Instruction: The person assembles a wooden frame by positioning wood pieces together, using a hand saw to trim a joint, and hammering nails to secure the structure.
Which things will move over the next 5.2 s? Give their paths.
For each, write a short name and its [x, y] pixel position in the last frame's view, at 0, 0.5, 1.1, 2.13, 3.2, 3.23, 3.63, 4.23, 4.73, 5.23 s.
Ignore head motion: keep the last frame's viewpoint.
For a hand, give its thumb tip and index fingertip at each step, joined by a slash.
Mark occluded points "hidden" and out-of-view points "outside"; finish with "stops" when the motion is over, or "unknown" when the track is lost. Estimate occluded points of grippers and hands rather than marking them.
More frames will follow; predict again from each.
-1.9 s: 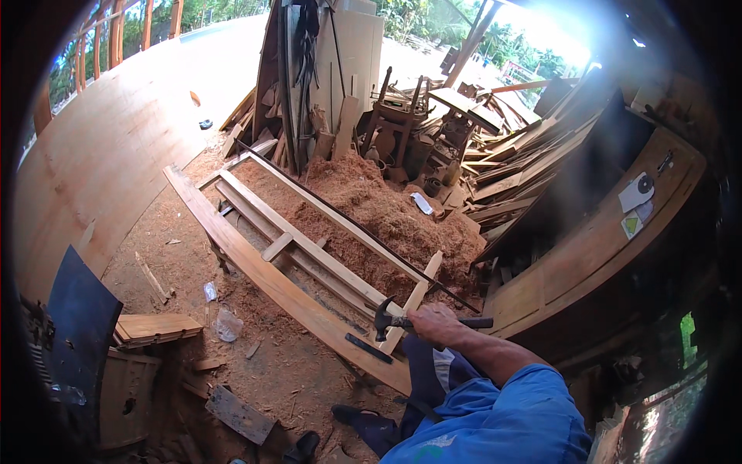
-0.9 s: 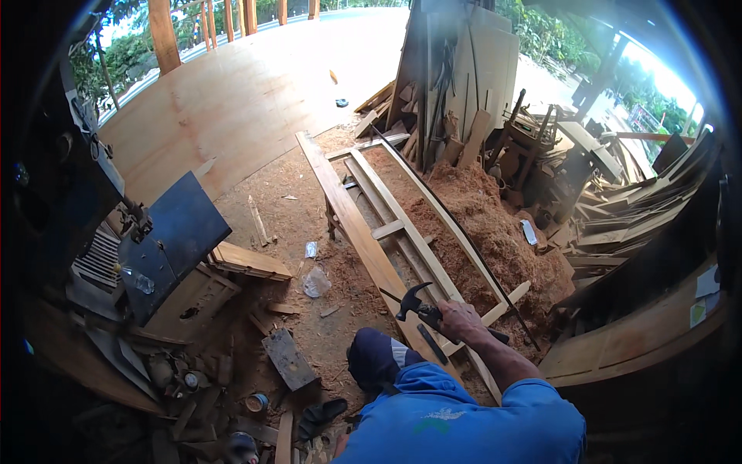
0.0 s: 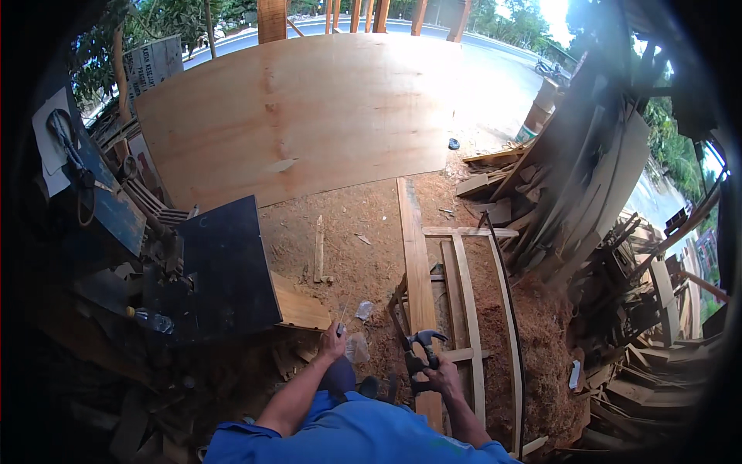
claw hammer with black handle: [432, 357] [445, 301] [438, 240] [405, 193] [410, 231] [409, 230] [421, 219] [475, 229] [476, 232] [456, 236]
narrow hand saw with grey handle: [414, 363] [414, 294] [417, 241] [433, 215] [429, 257] [428, 258] [440, 255] stops
try square with steel blade: [341, 322] [345, 273] hidden [459, 147] [521, 262] [519, 265] [505, 266] [500, 265] [499, 266] [508, 266]
left hand: [347, 331]/[342, 330] [354, 273]/[344, 274] [324, 221]/[315, 233] [446, 138]/[446, 141] [509, 237]/[517, 247] [508, 238]/[515, 248] [501, 239]/[505, 250] stops
right hand: [425, 371]/[432, 364] [431, 303]/[439, 306] [426, 240]/[432, 243] [414, 197]/[411, 199] [413, 239]/[408, 237] [412, 240]/[407, 237] [422, 228]/[417, 225] [475, 236]/[476, 231] [477, 235]/[476, 231] [460, 235]/[454, 238]

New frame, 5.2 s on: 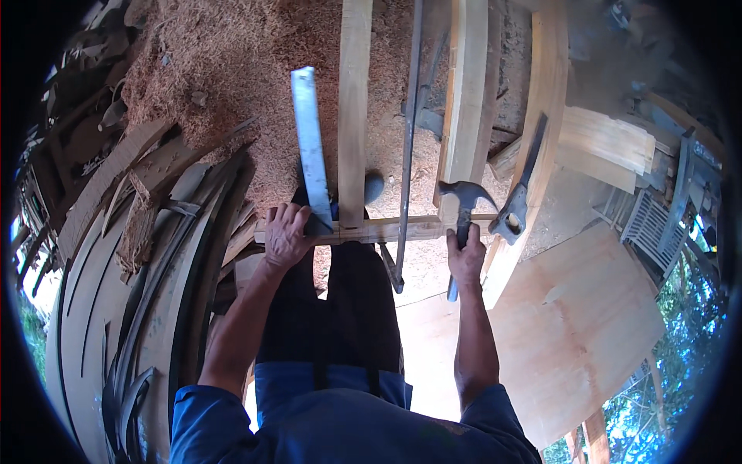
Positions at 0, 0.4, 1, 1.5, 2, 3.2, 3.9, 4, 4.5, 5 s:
try square with steel blade: [311, 159] [304, 127] [343, 139] [366, 153] [382, 153] [378, 154] [375, 156] [377, 155] [426, 147] [563, 97]
left hand: [323, 233]/[313, 205] [315, 182]/[311, 172] [358, 203]/[350, 182] [339, 216]/[317, 191] [367, 214]/[335, 180] [337, 228]/[335, 216] [333, 228]/[332, 220] [334, 227]/[334, 219] stops
right hand: [448, 232]/[463, 225] [456, 224]/[471, 212] [391, 207]/[379, 178] [417, 210]/[400, 196] [416, 211]/[400, 200] [409, 211]/[394, 200] [408, 210]/[392, 200] [411, 209]/[395, 199] [440, 217]/[429, 201] [560, 126]/[558, 121]

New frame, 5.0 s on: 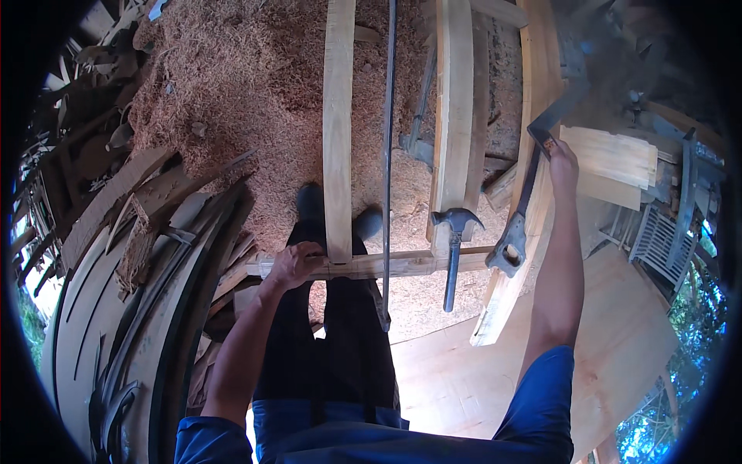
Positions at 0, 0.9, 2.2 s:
try square with steel blade: [554, 113] [442, 156] [540, 122]
right hand: [554, 145]/[552, 139] [434, 225]/[444, 214] [503, 246]/[523, 226]

